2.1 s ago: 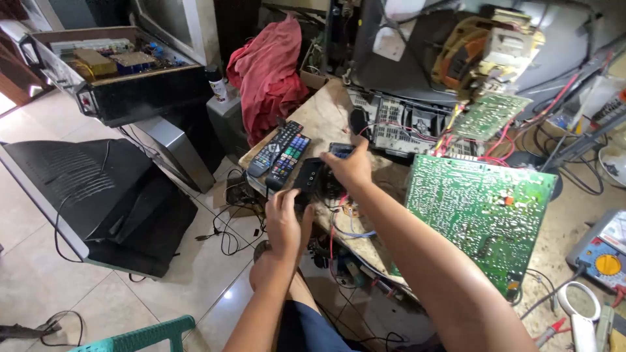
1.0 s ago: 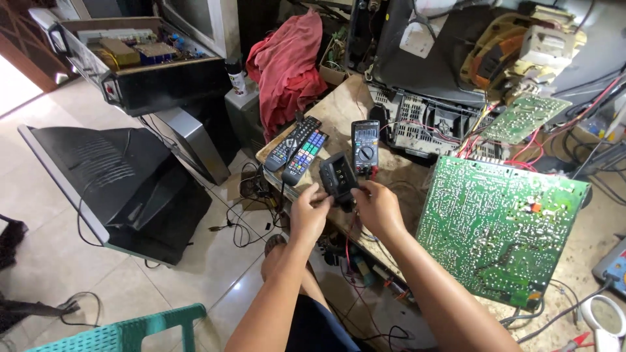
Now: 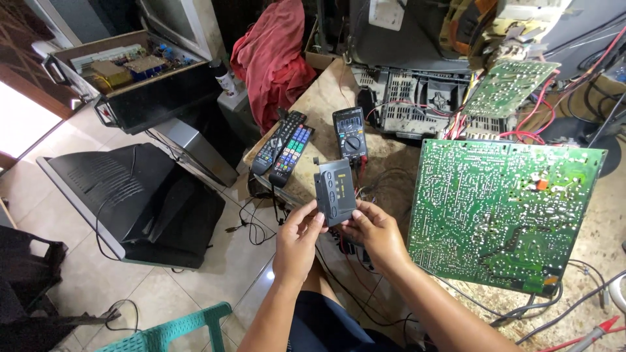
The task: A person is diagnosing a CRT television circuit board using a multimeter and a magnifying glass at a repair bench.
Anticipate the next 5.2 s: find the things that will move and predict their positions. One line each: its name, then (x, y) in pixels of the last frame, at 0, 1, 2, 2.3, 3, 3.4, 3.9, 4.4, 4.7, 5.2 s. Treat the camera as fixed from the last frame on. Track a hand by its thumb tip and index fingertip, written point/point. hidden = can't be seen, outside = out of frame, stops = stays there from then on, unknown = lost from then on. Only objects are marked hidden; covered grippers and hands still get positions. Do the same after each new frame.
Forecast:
small black box with buttons and yellow lettering: (335, 192) (331, 193) (335, 194) (333, 194) (331, 195) (330, 196) (327, 198) (328, 196) (328, 197) (317, 177)
left hand: (322, 215)/(316, 200) (326, 218)/(309, 202) (320, 213)/(317, 202) (320, 214)/(318, 203) (310, 215)/(309, 205) (309, 215)/(307, 205) (321, 218)/(307, 212) (323, 220)/(308, 210) (322, 220)/(307, 208) (317, 198)/(301, 185)
right hand: (355, 211)/(350, 200) (353, 214)/(350, 203) (356, 213)/(352, 203) (353, 214)/(347, 201) (352, 215)/(349, 204) (351, 217)/(349, 204) (349, 218)/(346, 207) (349, 218)/(345, 207) (348, 218)/(343, 207) (328, 202)/(329, 190)

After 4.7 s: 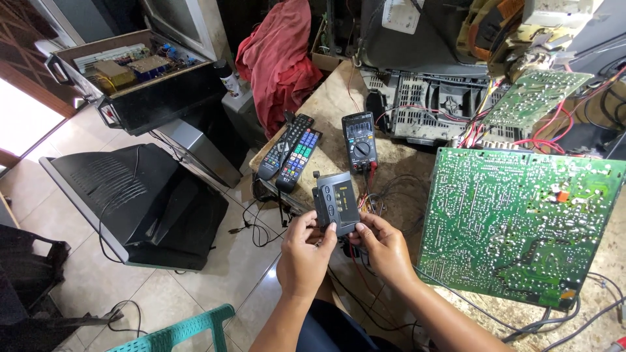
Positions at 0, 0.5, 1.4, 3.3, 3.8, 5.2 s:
small black box with buttons and yellow lettering: (337, 203) (326, 183) (325, 169) stops
left hand: (332, 228)/(316, 215) (326, 205)/(309, 190) (325, 217)/(308, 199) (374, 137)/(367, 113) (362, 134)/(360, 112) (367, 140)/(364, 112)
right hand: (359, 226)/(353, 214) (339, 210)/(339, 197) outside outside outside unknown

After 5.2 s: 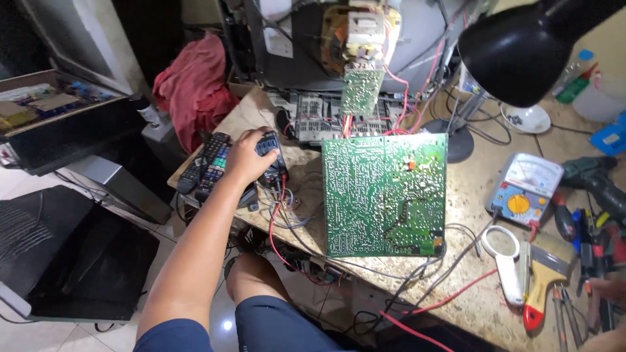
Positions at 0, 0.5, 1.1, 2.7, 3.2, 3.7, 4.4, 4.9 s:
test probe with red tip and lead: hidden (500, 261) (498, 259) hidden hidden (500, 266) (457, 171) (439, 177)
black power plug with cord: (205, 137) (205, 137) (205, 137) (205, 137) (203, 135) (183, 137) (231, 261) (232, 258)
left hand: (276, 153)/(269, 130) (277, 167)/(271, 160) (267, 162)/(270, 165) (199, 159)/(194, 160) (208, 136)/(200, 135) (187, 149)/(176, 137) (244, 264)/(224, 262) (241, 265)/(224, 251)

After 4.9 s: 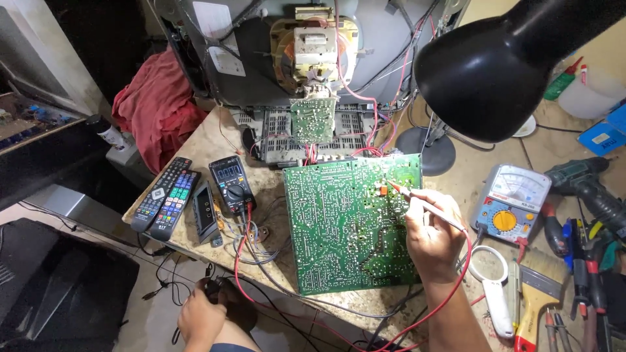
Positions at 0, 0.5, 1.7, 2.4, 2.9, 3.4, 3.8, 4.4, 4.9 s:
test probe with red tip and lead: (423, 203) (417, 201) (426, 182) (429, 175) (427, 173) (425, 170) (425, 176) (426, 181) (423, 182)
black power plug with cord: (210, 290) (211, 291) (206, 294) (198, 299) (194, 299) (178, 276) (183, 272) (185, 267) hidden
left hand: (220, 298)/(202, 283) (219, 301)/(200, 284) (217, 296)/(200, 289) (203, 300)/(196, 291) (203, 299)/(192, 297) (184, 268)/(183, 263) (190, 264)/(188, 260) (192, 263)/(185, 257) (212, 248)/(193, 239)
right hand: (413, 205)/(413, 196) (410, 206)/(411, 196) (422, 178)/(420, 178) (432, 173)/(427, 171) unknown

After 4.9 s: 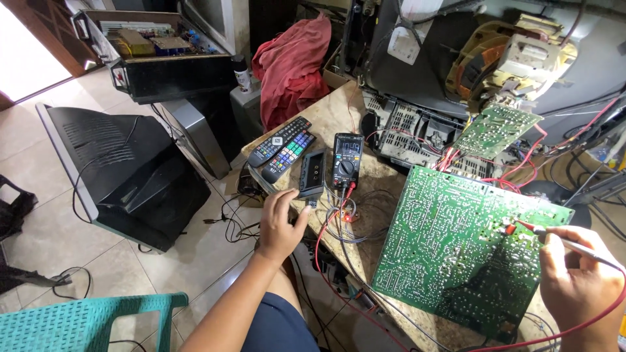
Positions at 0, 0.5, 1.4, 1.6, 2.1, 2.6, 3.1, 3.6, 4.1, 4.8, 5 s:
left hand: (309, 207)/(297, 192) (318, 197)/(300, 186) (318, 199)/(299, 189) (318, 199)/(299, 189) (318, 198)/(299, 189) (317, 198)/(300, 189) (316, 199)/(300, 185) (315, 198)/(299, 182) (317, 198)/(299, 183) (277, 211)/(272, 208) (276, 211)/(271, 211)
right hand: (551, 242)/(551, 235) (549, 236)/(550, 232) (548, 237)/(544, 239) (548, 237)/(543, 239) (548, 236)/(545, 237) (547, 235)/(546, 238) (546, 235)/(544, 238) (547, 238)/(542, 238) (547, 237)/(541, 237) stops

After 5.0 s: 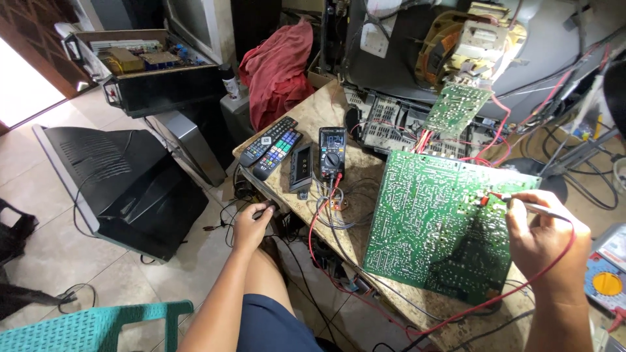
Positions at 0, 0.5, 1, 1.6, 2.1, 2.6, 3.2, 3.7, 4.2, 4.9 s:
test probe with red tip and lead: (527, 205) (523, 204) (523, 202) (518, 198) (519, 196) (526, 202) (512, 198) (516, 197) (516, 195) (523, 198)
right hand: (519, 205)/(513, 204) (512, 206)/(508, 202) (514, 204)/(507, 202) (511, 203)/(508, 194) (500, 198)/(503, 192) (508, 199)/(505, 198) (502, 200)/(500, 193) (503, 198)/(503, 193) (503, 199)/(504, 192) (511, 199)/(506, 194)

